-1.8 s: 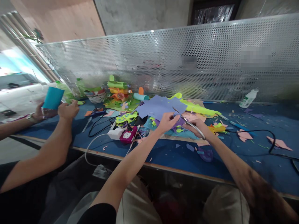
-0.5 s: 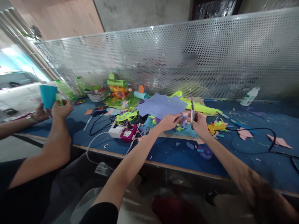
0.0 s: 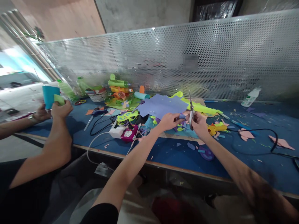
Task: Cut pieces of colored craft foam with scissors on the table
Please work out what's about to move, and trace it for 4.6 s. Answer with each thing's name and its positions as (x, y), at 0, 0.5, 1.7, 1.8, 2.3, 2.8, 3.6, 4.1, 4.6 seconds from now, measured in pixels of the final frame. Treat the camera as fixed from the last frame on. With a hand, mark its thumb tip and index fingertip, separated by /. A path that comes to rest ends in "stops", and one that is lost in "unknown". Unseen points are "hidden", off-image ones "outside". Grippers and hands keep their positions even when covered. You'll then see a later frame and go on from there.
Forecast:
metal scissors: (192, 113) (192, 113) (187, 120) stops
left hand: (185, 120)/(177, 123) (186, 118)/(184, 118) (181, 110)/(178, 114) (181, 109)/(179, 114) (182, 112)/(181, 115) (180, 110)/(178, 116) (182, 114)/(179, 121) (178, 110)/(175, 118) (178, 112)/(176, 121)
right hand: (187, 118)/(188, 116) (187, 118)/(189, 116) (183, 125)/(189, 128) (183, 125)/(189, 129) (184, 124)/(187, 127) (183, 124)/(190, 129) (184, 124)/(188, 127) (185, 125)/(187, 126) (186, 126)/(188, 129)

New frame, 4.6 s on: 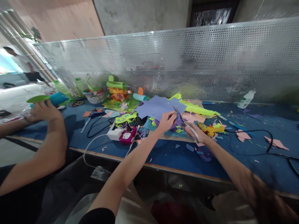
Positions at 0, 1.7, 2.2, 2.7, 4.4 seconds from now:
metal scissors: (184, 121) (191, 119) (188, 121) (186, 122) (190, 116)

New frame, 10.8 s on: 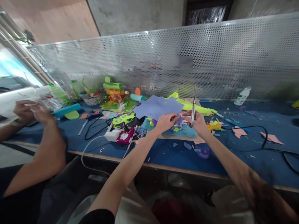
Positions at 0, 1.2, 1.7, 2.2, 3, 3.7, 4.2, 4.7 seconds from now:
metal scissors: (193, 110) (181, 120) (181, 120) (181, 119) (187, 113) (197, 112) (194, 114) (187, 116)
small purple foam piece: (180, 116) (173, 112) (174, 113) (174, 113) (179, 117) stops
left hand: (180, 117)/(178, 120) (173, 110)/(171, 117) (175, 112)/(172, 119) (174, 111)/(171, 119) (179, 119)/(179, 121) (179, 118)/(176, 122) (180, 120)/(177, 124) (181, 122)/(177, 125)
right hand: (184, 117)/(187, 114) (182, 126)/(180, 128) (181, 126)/(180, 127) (179, 125)/(182, 127) (182, 119)/(183, 119) (190, 113)/(191, 121) (184, 117)/(184, 114) (181, 121)/(182, 121)

